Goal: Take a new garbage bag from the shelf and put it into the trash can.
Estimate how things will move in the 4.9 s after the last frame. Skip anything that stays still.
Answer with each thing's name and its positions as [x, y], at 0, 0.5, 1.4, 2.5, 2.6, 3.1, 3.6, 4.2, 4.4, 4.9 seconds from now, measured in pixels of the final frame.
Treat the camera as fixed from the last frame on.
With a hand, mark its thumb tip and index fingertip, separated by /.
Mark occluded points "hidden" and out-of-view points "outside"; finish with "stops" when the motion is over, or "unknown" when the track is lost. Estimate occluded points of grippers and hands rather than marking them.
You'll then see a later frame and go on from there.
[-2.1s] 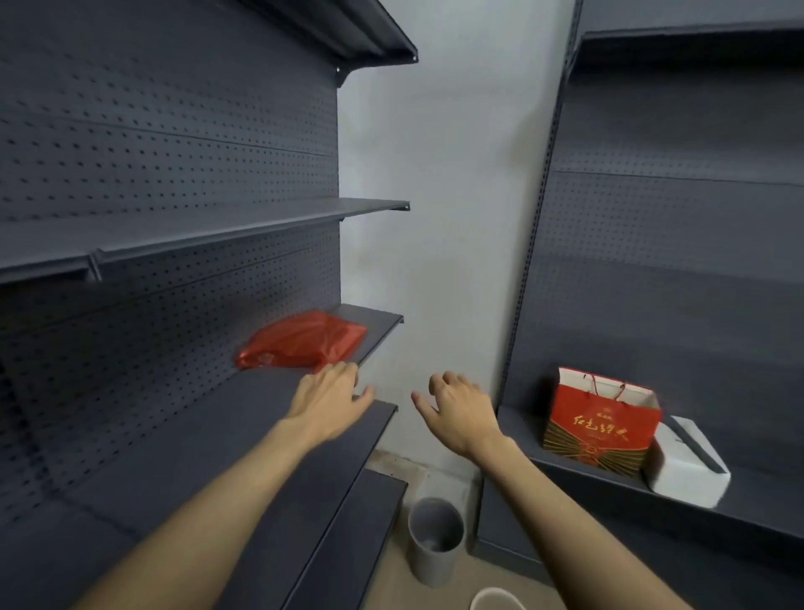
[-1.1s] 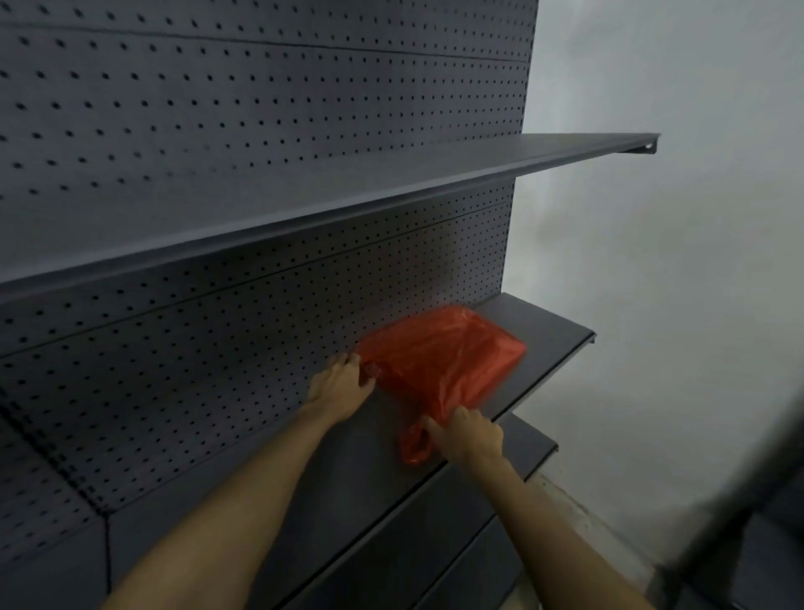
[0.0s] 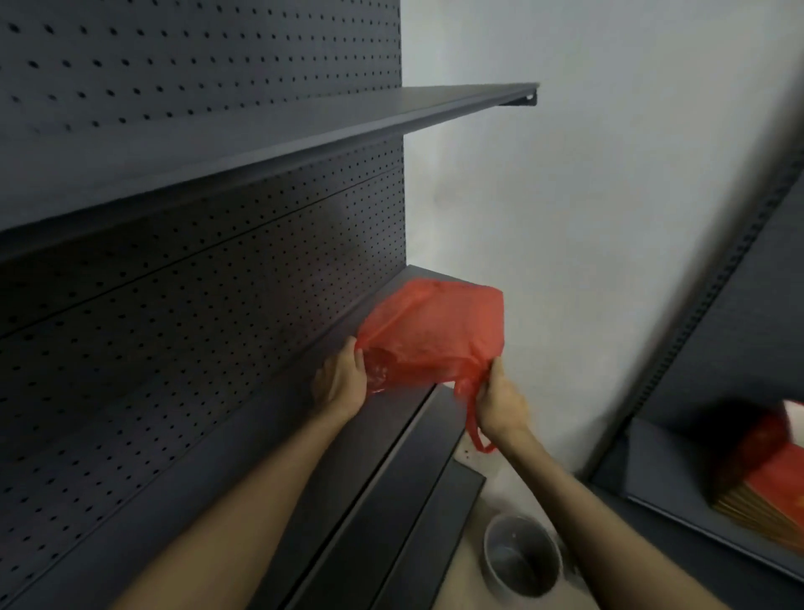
red plastic garbage bag: [433, 333] [570, 387] [594, 514] [530, 540] [527, 539] [523, 562] [524, 572] stops
left hand: [357, 347]/[356, 347] [515, 370]/[506, 358] [564, 468]/[567, 474] [498, 495]/[500, 494] [498, 492]/[500, 494] [499, 520]/[498, 531] [505, 559]/[501, 543] [499, 555]/[491, 528] [498, 549]/[493, 538] [492, 544]/[491, 541]
right hand: [486, 379]/[492, 367] [612, 439]/[649, 432] [669, 523]/[648, 520] [558, 529]/[559, 536] [554, 528]/[558, 534] [564, 557]/[561, 563] [565, 563]/[564, 565] [555, 588]/[568, 589] [553, 583]/[563, 589] [562, 574]/[561, 591]

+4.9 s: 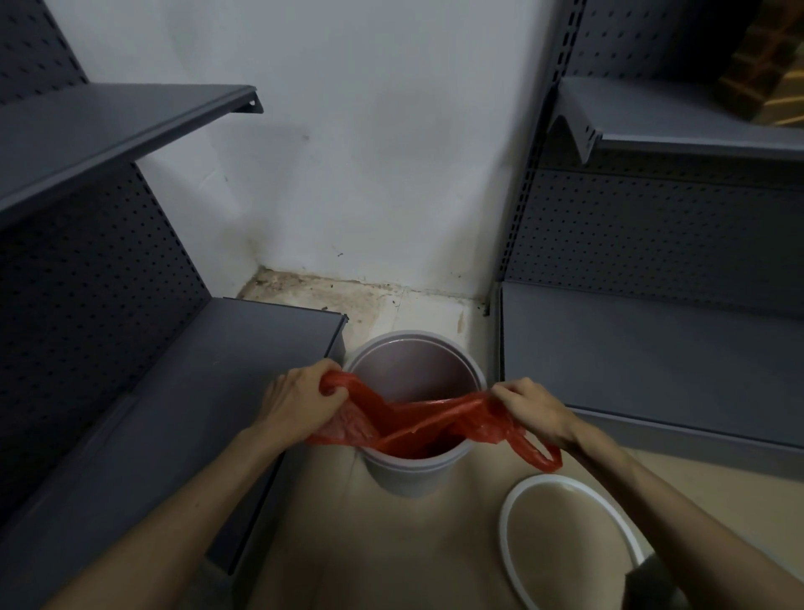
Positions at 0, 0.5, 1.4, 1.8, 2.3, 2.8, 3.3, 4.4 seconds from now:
red plastic garbage bag: [415, 423] [415, 405] [416, 417] [408, 414] [406, 419] [411, 425] [414, 418] [410, 437]
gray round trash can: [413, 411] [413, 411] [413, 411] [413, 411] [413, 411] [413, 411] [413, 411] [410, 428]
left hand: [341, 382]/[340, 378] [333, 358]/[338, 344] [378, 448]/[350, 356] [382, 445]/[369, 389] [377, 451]/[354, 372] [379, 471]/[349, 369] [362, 425]/[360, 363] [353, 361]/[355, 366]
right hand: [487, 382]/[490, 414] [500, 374]/[494, 368] [493, 404]/[508, 381] [478, 418]/[466, 417] [466, 422]/[484, 409] [470, 458]/[482, 392] [470, 429]/[478, 372] [469, 371]/[467, 379]

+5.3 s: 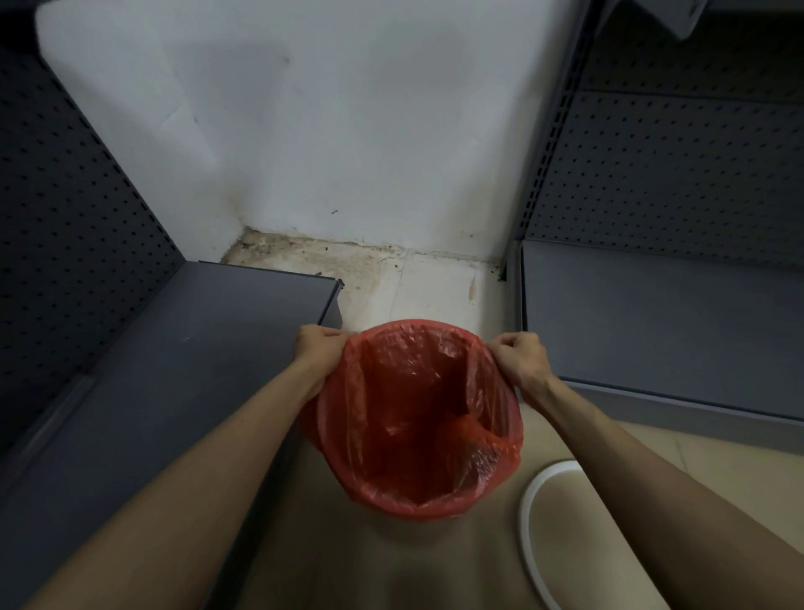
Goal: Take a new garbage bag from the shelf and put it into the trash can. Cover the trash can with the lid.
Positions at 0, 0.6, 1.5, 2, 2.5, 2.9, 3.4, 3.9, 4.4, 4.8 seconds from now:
red plastic garbage bag: [417, 419] [418, 418] [422, 377] stops
white ring-shaped lid: [588, 543] [588, 543] [588, 543] [588, 543] [588, 543] [596, 553] [702, 525] [538, 339] [417, 352] [421, 370]
gray round trash can: [417, 423] [418, 420] [421, 390] [415, 393] stops
left hand: [359, 333]/[354, 334] [368, 429]/[337, 360] [371, 365]/[345, 326] [586, 410]/[579, 390] [565, 491]/[551, 472] [547, 493]/[540, 478] [603, 439]/[598, 423] [448, 288]/[441, 281] [331, 315]/[336, 296] [346, 341]/[346, 318]
right hand: [480, 341]/[482, 360] [475, 425]/[491, 357] [494, 368]/[504, 349] [691, 460]/[717, 466] [695, 584]/[719, 598] [684, 604]/[698, 607] outside [655, 333]/[664, 338] [496, 323]/[494, 300] [497, 343]/[495, 320]

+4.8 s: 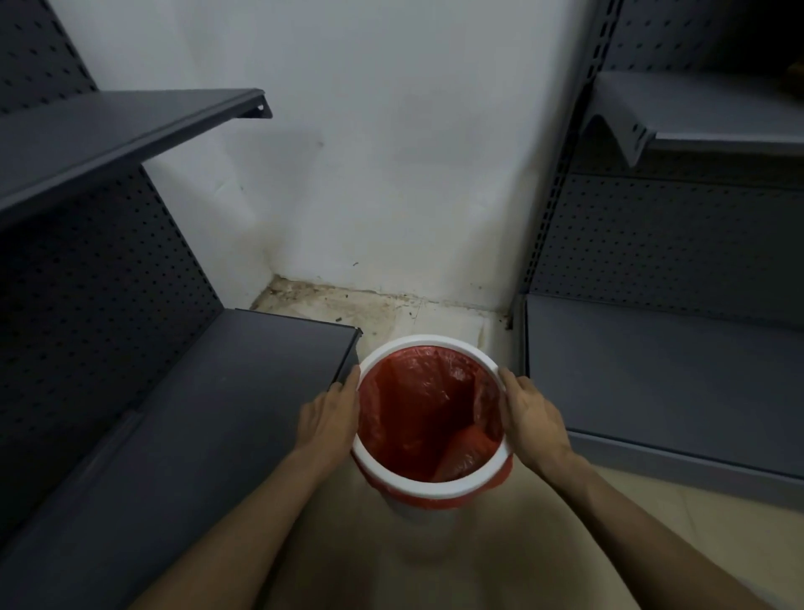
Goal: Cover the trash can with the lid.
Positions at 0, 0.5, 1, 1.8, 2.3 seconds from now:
left hand: [364, 390]/[364, 369] [365, 400]/[361, 366] [370, 406]/[363, 373] [397, 434]/[359, 381] [395, 422]/[370, 377]
right hand: [497, 394]/[495, 373] [493, 400]/[489, 377] [484, 411]/[489, 381] [469, 419]/[496, 374] [474, 411]/[495, 376]

